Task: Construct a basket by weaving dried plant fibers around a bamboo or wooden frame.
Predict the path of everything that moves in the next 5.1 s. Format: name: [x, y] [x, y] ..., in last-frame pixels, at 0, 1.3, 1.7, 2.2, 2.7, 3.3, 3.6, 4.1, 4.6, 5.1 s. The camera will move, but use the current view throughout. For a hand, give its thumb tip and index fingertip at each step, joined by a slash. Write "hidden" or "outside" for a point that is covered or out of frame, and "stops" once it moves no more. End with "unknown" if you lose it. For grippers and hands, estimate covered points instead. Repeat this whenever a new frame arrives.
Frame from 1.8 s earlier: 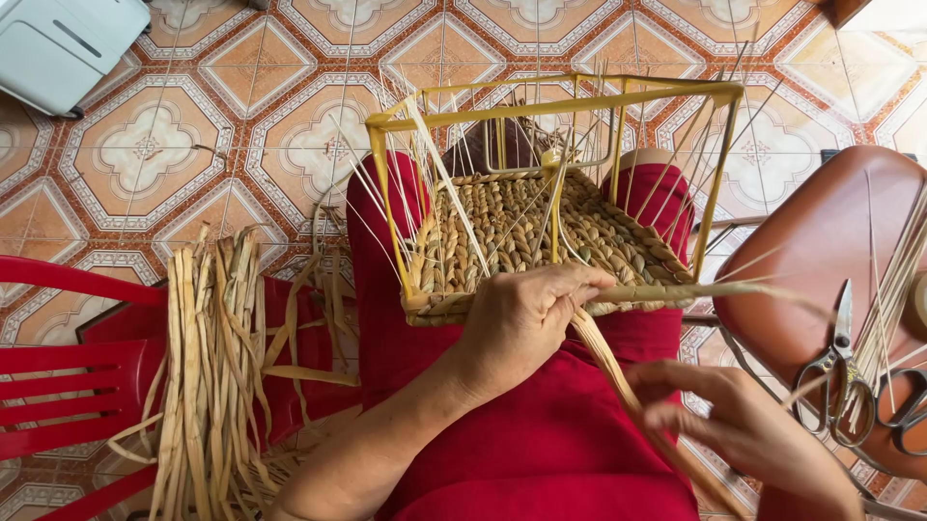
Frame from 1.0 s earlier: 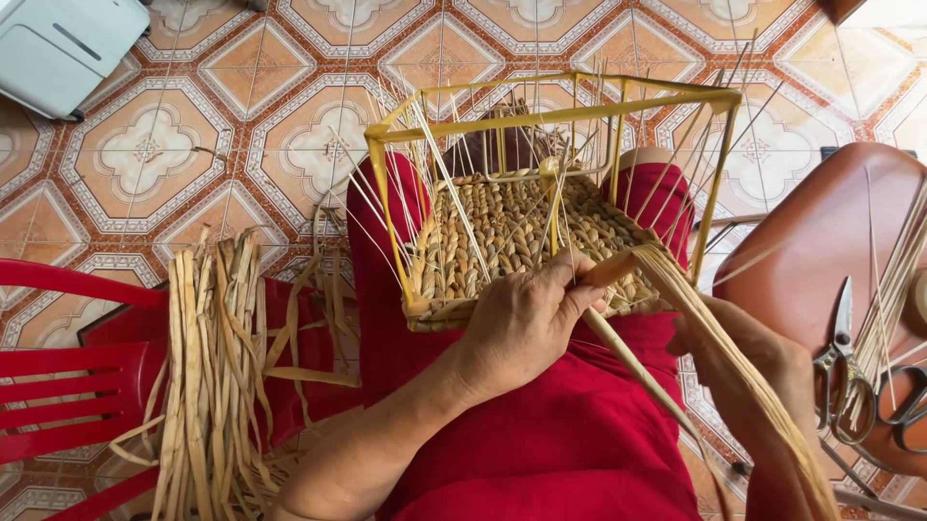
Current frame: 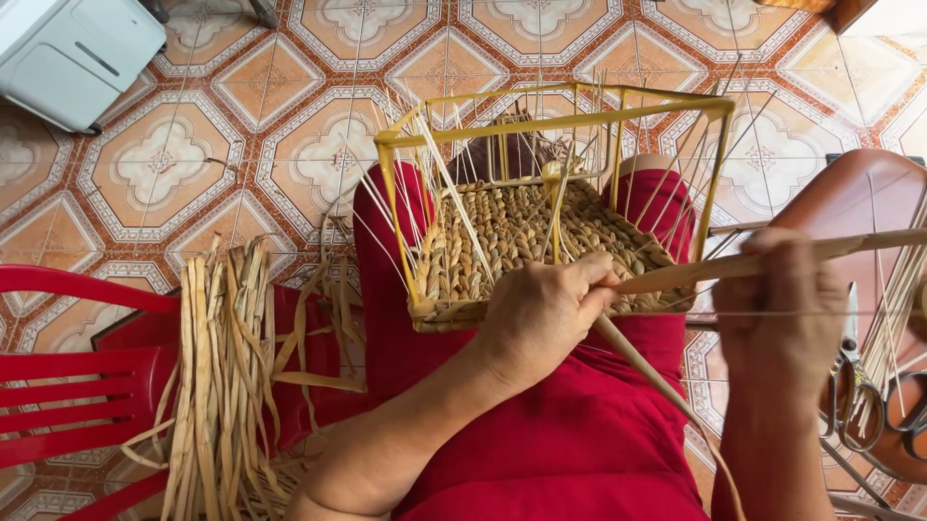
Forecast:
long wide dried fiber strand: [768, 259] [791, 304] [758, 314] [772, 326] [798, 329] [816, 326] [799, 347] [697, 328] [705, 336] [707, 370]
short tapered dried fiber strand: [669, 394] [724, 354] [752, 277] [672, 308] [701, 219] [688, 279] [675, 179] [618, 225] [682, 287] [730, 286]
left hand: [613, 288]/[609, 285] [670, 292]/[650, 296] [594, 270]/[579, 269] [593, 278]/[579, 272] [610, 302]/[612, 295] [610, 301]/[604, 290] [612, 255]/[608, 254] [645, 291]/[641, 275] [630, 297]/[625, 265] [630, 262]/[626, 253]
right hand: [764, 255]/[734, 268] [801, 299]/[779, 304] [711, 345]/[666, 343] [684, 322]/[677, 319] [614, 296]/[604, 250] [619, 302]/[616, 288] [666, 262]/[660, 261] [677, 289]/[683, 259] [681, 286]/[702, 281] [719, 345]/[711, 316]

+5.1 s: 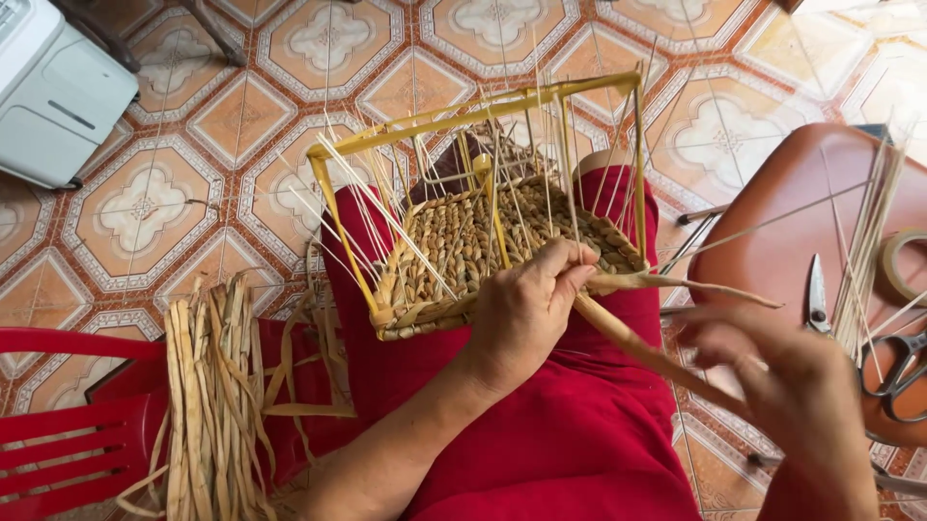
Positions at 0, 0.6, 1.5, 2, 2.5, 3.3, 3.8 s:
long wide dried fiber strand: [674, 369] [661, 358] [742, 233] [771, 213] [728, 304] [737, 320] [775, 310]
short tapered dried fiber strand: [688, 284] [643, 291] [662, 290] [634, 302] [676, 327] [676, 321] [650, 257]
left hand: [591, 268]/[587, 259] [586, 274]/[585, 247] [604, 281]/[591, 284] [602, 268]/[596, 273] [617, 280]/[617, 280] [626, 282]/[614, 274] [623, 293]/[607, 286]
right hand: [689, 342]/[680, 314] [615, 193]/[627, 197] [697, 302]/[701, 279] [666, 279]/[647, 272] [668, 304]/[670, 270] [664, 303]/[678, 263] [656, 252]/[664, 233]

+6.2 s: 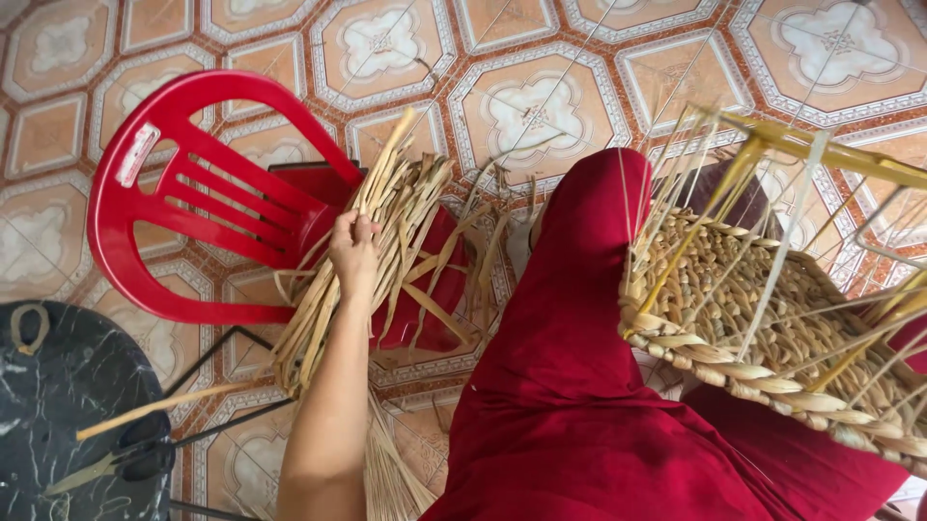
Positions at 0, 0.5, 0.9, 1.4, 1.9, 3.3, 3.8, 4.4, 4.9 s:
woven basket with yellow frame: hidden [912, 361] [880, 346] [796, 323] [805, 329] [796, 327] [805, 333] stops
long thin dried fiber strand: [362, 203] outside outside outside outside outside outside outside outside
left hand: [365, 218]/[368, 215] [717, 494]/[739, 482] outside [916, 452]/[870, 449] outside/[887, 460] outside outside outside outside

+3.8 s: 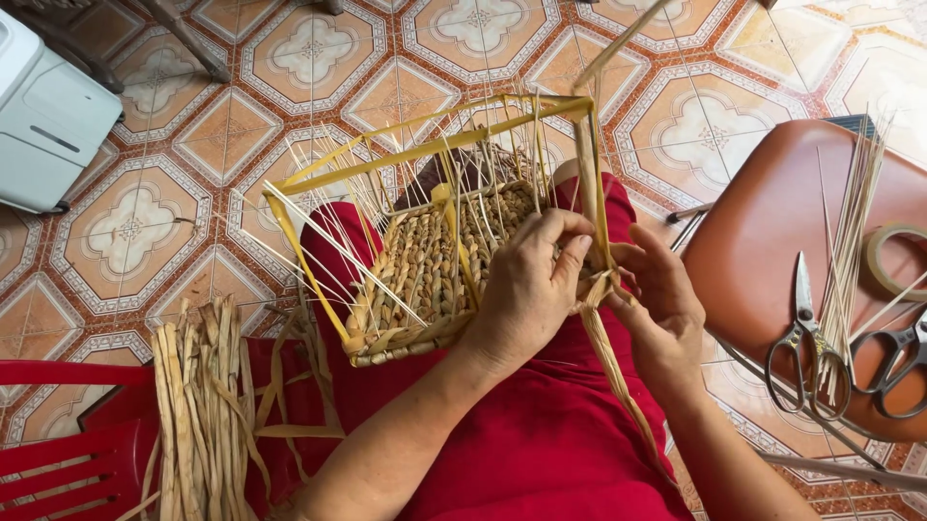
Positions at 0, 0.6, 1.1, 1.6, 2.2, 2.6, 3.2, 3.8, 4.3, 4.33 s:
long wide dried fiber strand: [620, 384] [617, 389] [625, 384] [632, 379] [631, 369] [597, 378] [594, 374] [600, 370] [609, 308] [610, 303]
long thin dried fiber strand: [585, 130] [582, 143] [568, 176] [476, 302] [565, 265] [654, 284] [500, 369] [401, 408] [415, 475] [417, 472]
left hand: [587, 237]/[581, 230] [591, 227]/[554, 205] [582, 262]/[554, 248] [450, 327]/[474, 329] [563, 299]/[555, 309] [592, 270]/[567, 275] [458, 458]/[488, 374] [227, 299]/[326, 253] [610, 295]/[625, 250] [609, 284]/[614, 249]
right hand: [610, 294]/[635, 231] [602, 296]/[616, 239] [612, 290]/[618, 241] [614, 294]/[619, 250] [609, 288]/[597, 256] [598, 273]/[596, 256] [605, 287]/[591, 263] [617, 282]/[602, 261] [613, 278]/[607, 253] [611, 283]/[606, 253]

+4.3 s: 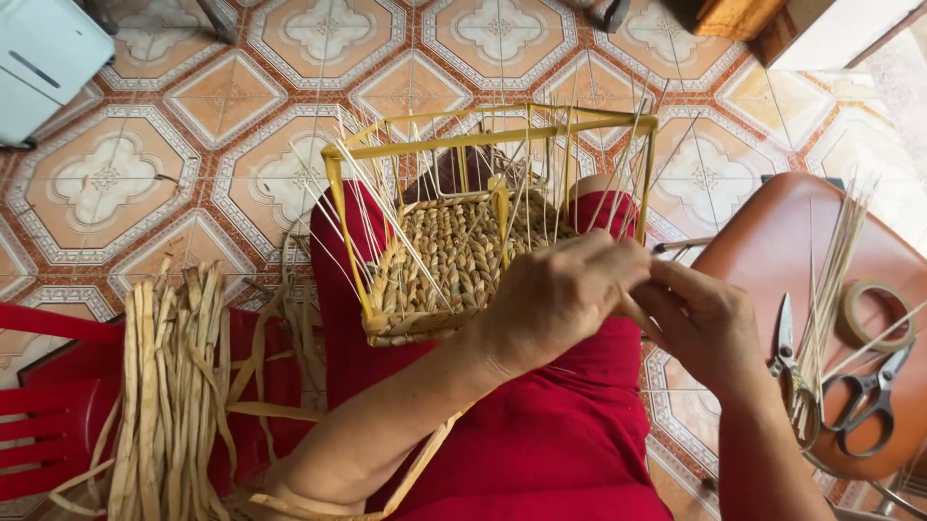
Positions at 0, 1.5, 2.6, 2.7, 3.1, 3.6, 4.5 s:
long wide dried fiber strand: [634, 311] [474, 363] [457, 363] [463, 369] [541, 395] [539, 395] [413, 255]
long thin dried fiber strand: [423, 457] [485, 460] [550, 315] [548, 311] [397, 396] [449, 379] [548, 347]
left hand: [641, 291]/[655, 257] [643, 327]/[643, 308] [537, 277]/[549, 300] [530, 276]/[547, 300] [572, 311]/[559, 304] [568, 296]/[556, 275] [545, 297]/[550, 258]
right hand: [634, 293]/[633, 263] [626, 291]/[623, 272] [590, 304]/[589, 275] [591, 297]/[594, 272] [604, 294]/[606, 276] [618, 289]/[609, 270] [596, 297]/[578, 264]

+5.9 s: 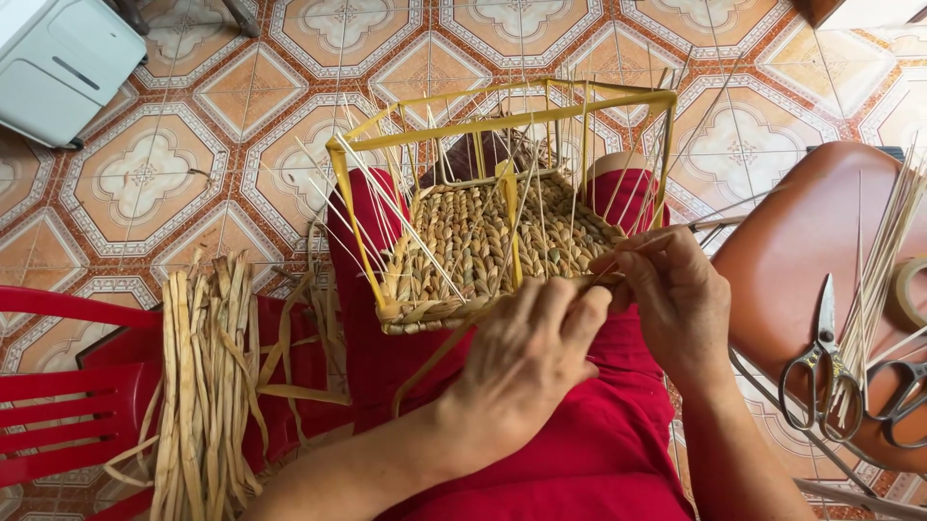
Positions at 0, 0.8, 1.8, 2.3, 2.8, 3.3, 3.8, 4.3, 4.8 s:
woven basket with yellow frame: [504, 217] [508, 220] [514, 222] [511, 221] [515, 219] [514, 219] [516, 219] [514, 220] [523, 220]
long wide dried fiber strand: [695, 227] [487, 362] [390, 363] [421, 361] [689, 319] [347, 288] [365, 269] [362, 270] [590, 145]
long thin dried fiber strand: [435, 359] hidden [583, 296] [448, 347] [478, 338] [507, 329] [330, 441] [308, 366] [364, 334]
left hand: [586, 329]/[587, 289] [578, 284]/[586, 241] [535, 328]/[546, 288] [492, 266]/[533, 269] [571, 334]/[575, 316] [492, 309]/[483, 295] [526, 333]/[515, 280] [494, 308]/[485, 291] [520, 337]/[513, 327]
right hand: [627, 253]/[625, 255] [605, 276]/[603, 267] [624, 253]/[599, 250] [568, 292]/[567, 274] [576, 285]/[564, 258] [555, 293]/[560, 274] [574, 262]/[581, 267] [552, 303]/[539, 271] [563, 272]/[567, 249]

